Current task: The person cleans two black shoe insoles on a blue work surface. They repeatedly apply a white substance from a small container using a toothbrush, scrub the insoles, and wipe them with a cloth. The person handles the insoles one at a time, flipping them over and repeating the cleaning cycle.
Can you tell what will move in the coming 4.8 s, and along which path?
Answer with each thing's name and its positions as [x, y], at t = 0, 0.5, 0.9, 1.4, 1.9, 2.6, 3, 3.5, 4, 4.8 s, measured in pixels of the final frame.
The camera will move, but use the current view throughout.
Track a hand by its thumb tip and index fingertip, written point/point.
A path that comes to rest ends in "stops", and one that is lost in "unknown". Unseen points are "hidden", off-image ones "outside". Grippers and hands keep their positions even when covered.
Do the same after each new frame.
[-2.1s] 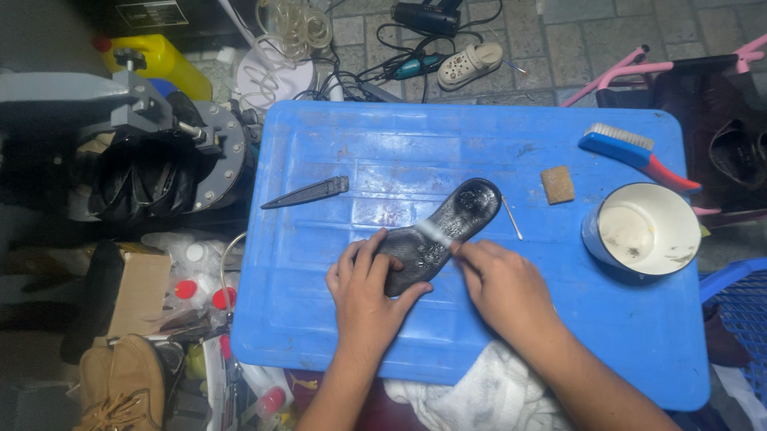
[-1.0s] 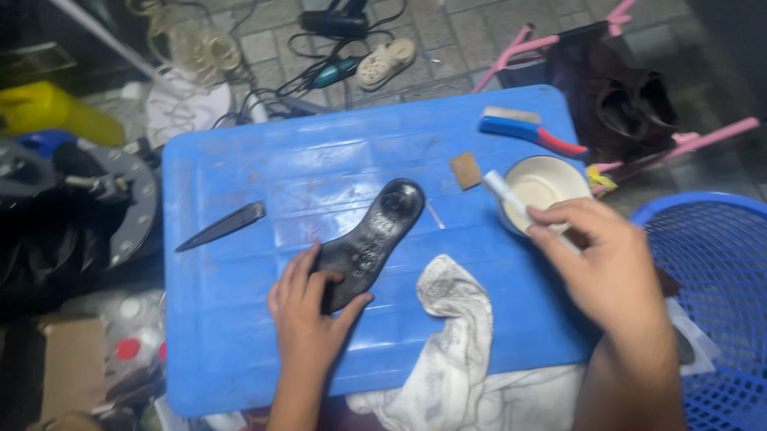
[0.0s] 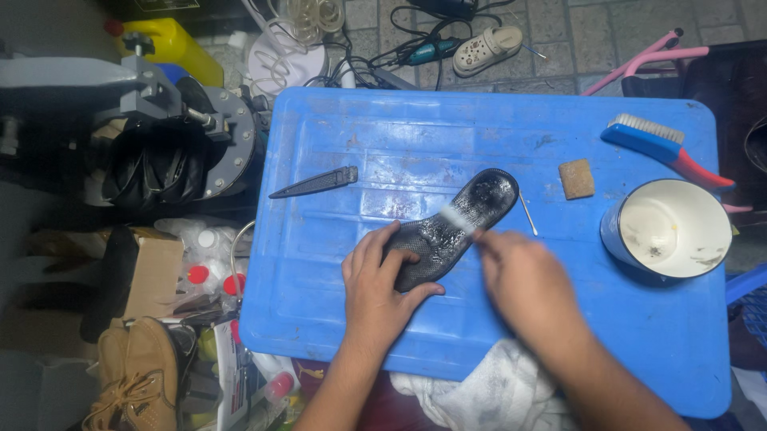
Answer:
white toothbrush: [484, 239] [518, 214] [518, 222] [508, 248] [528, 235] [542, 218] [534, 209] [469, 245] [472, 249] [539, 226]
left hand: [443, 293]/[413, 260] [445, 292]/[415, 261] [445, 290]/[415, 262] [445, 290]/[415, 263] [444, 291]/[414, 261] [445, 291]/[416, 261] [445, 290]/[416, 262] [442, 289]/[406, 258] [442, 289]/[401, 256] [442, 291]/[400, 242]
right hand: [485, 246]/[477, 232] [510, 229]/[503, 214] [516, 237]/[510, 221] [513, 256]/[507, 241] [522, 252]/[519, 241] [537, 229]/[538, 226] [530, 217]/[528, 205] [471, 261]/[465, 243] [474, 260]/[466, 244] [535, 240]/[530, 226]

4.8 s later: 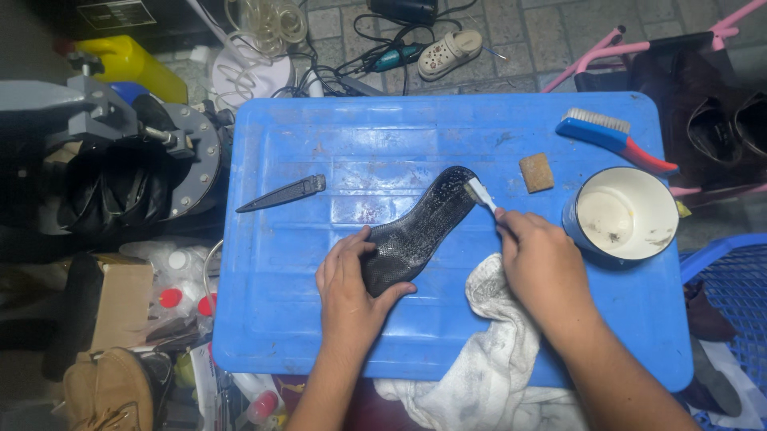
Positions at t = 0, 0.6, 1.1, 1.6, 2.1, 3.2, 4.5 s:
black shoe insole: [418, 232] [417, 229] [416, 228] [395, 233] [379, 265] [385, 257] [349, 279]
white toothbrush: [500, 217] [493, 204] [461, 206] [507, 196] stops
stained white cloth: [491, 363] [491, 363] [491, 363] [480, 373] [466, 335] [430, 382] [450, 333]
left hand: [415, 290]/[369, 245] [415, 289]/[369, 243] [414, 288]/[366, 241] [394, 290]/[349, 242] [364, 318]/[332, 259] [368, 315]/[325, 247] [329, 307]/[302, 268]
right hand: [498, 231]/[493, 218] [493, 220]/[489, 203] [472, 227]/[461, 201] [472, 298]/[502, 280] [508, 228]/[494, 206] [376, 343]/[356, 288] [420, 272]/[428, 250]

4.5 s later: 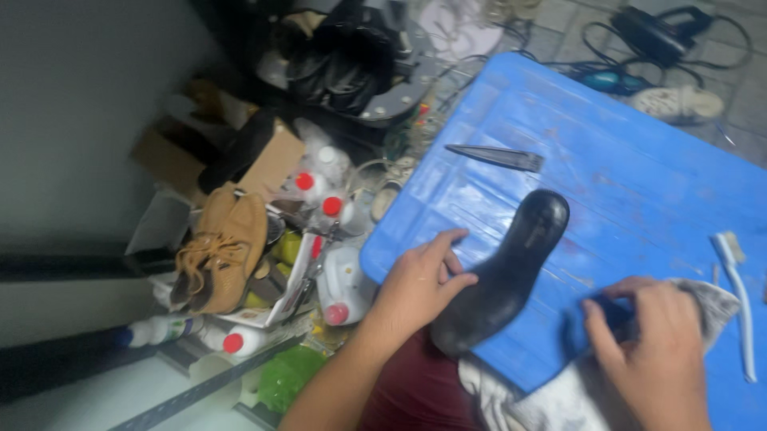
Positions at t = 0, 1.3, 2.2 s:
black shoe insole: [509, 273] [471, 248] [224, 122]
stained white cloth: [587, 385] [571, 378] hidden
left hand: [473, 285]/[467, 236] [435, 265]/[447, 210] [216, 142]/[188, 119]
right hand: [587, 310]/[609, 295] [580, 257]/[589, 240] [587, 263]/[594, 270]

